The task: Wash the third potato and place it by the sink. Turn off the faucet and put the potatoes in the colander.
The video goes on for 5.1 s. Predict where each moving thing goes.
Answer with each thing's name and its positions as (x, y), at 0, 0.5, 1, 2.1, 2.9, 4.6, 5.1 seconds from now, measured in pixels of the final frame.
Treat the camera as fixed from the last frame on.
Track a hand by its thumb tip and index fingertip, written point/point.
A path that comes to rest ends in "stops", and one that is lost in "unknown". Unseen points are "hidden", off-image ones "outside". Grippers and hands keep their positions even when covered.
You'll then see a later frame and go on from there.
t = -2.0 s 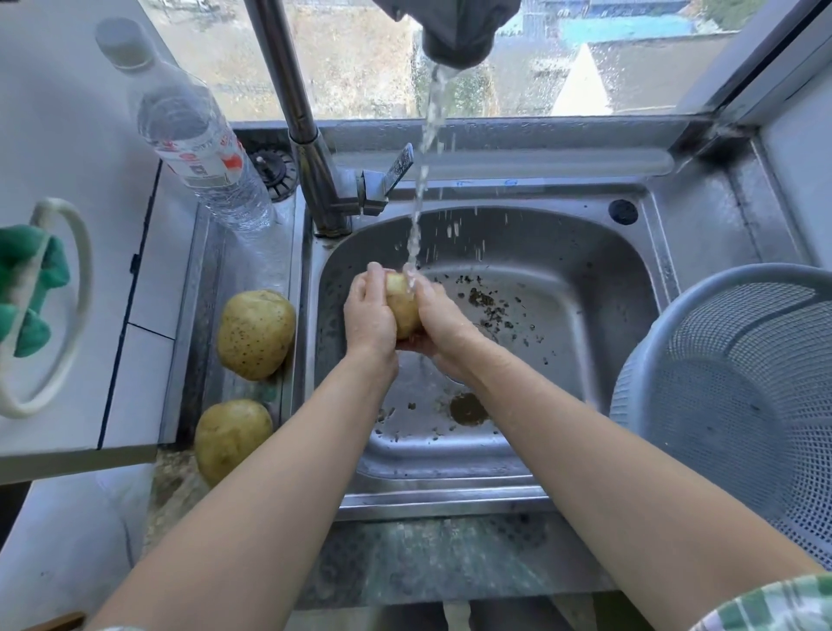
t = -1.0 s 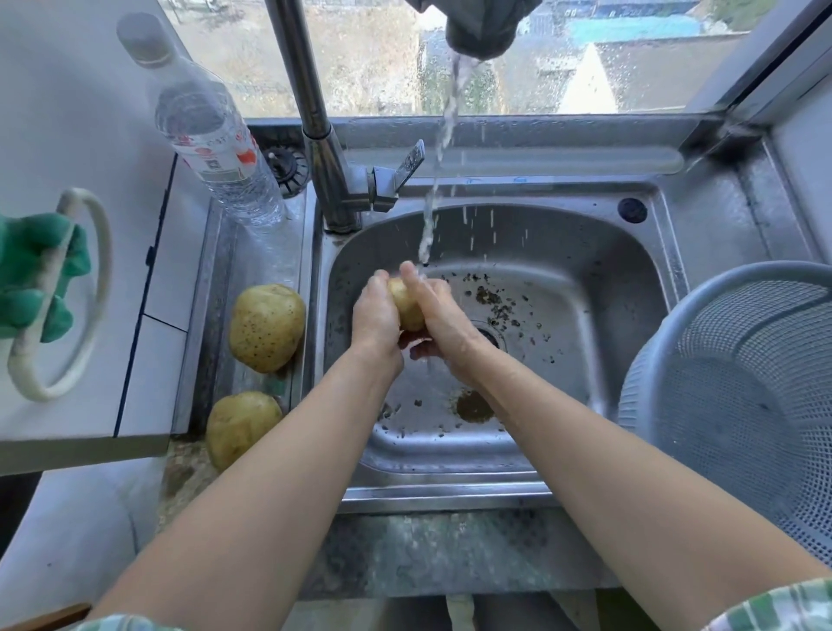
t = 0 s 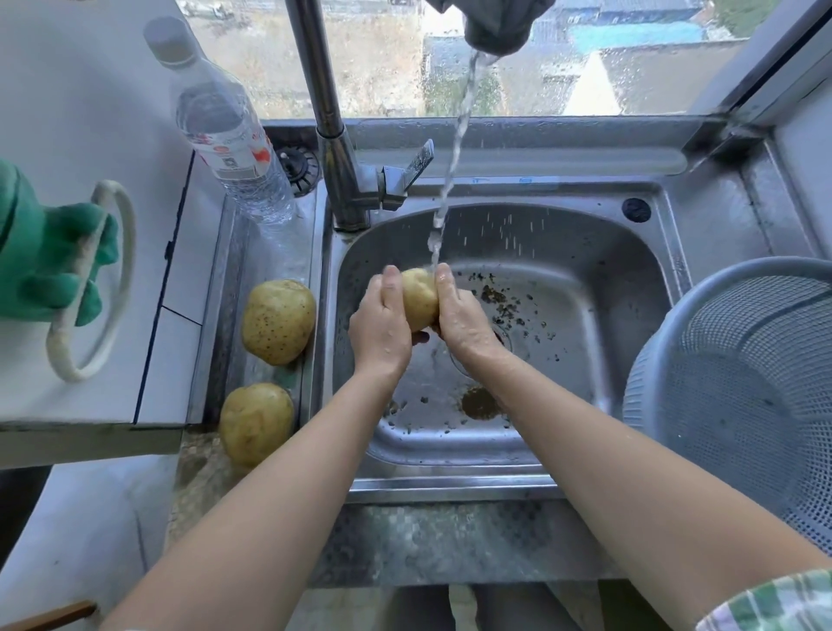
small yellow potato: (417, 298) (423, 300) (414, 306) (407, 341) (270, 488) (272, 522) (272, 522)
left hand: (389, 262)/(408, 282) (385, 287)/(396, 302) (380, 274)/(419, 344) (368, 325)/(379, 320) (302, 508)/(224, 508) (353, 165)/(331, 182) (353, 170)/(333, 188)
right hand: (443, 259)/(415, 312) (433, 267)/(414, 269) (399, 265)/(404, 283) (379, 327)/(406, 336) (319, 447)/(321, 447) unknown

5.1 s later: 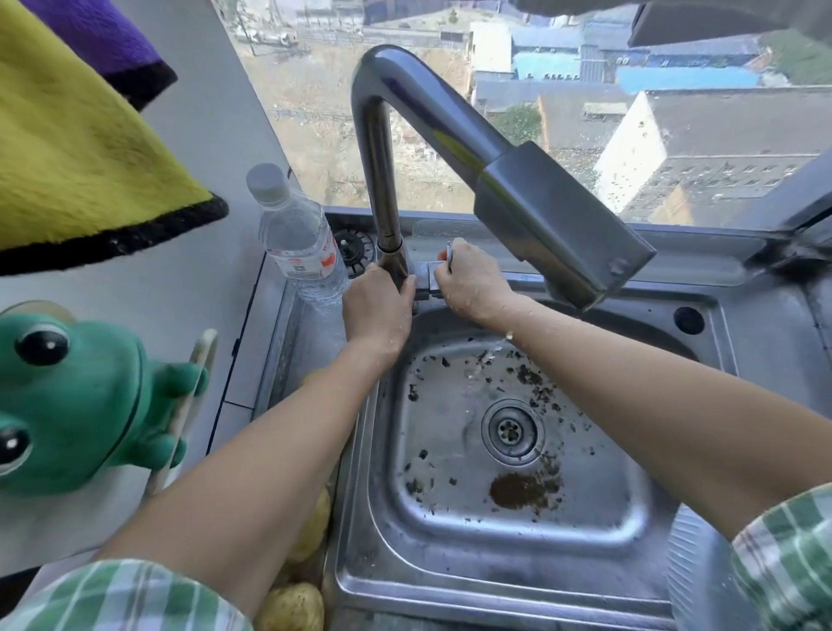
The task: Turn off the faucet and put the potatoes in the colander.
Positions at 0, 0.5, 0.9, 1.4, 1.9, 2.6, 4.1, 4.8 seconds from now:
small yellow potato: (291, 610) (291, 610) (298, 593) (306, 571) (260, 562) (296, 417) outside (796, 562)
large speckled potato: (315, 379) (315, 379) (315, 379) (315, 379) (315, 379) (315, 379) outside outside
large yellow potato: (309, 524) (309, 524) (309, 524) (291, 538) (298, 514) (355, 370) outside outside
left hand: (409, 270)/(387, 281) (407, 293)/(360, 254) (379, 401)/(366, 382) (327, 602)/(239, 578) (289, 591)/(245, 602) (327, 421)/(268, 426) outside outside/(815, 570)

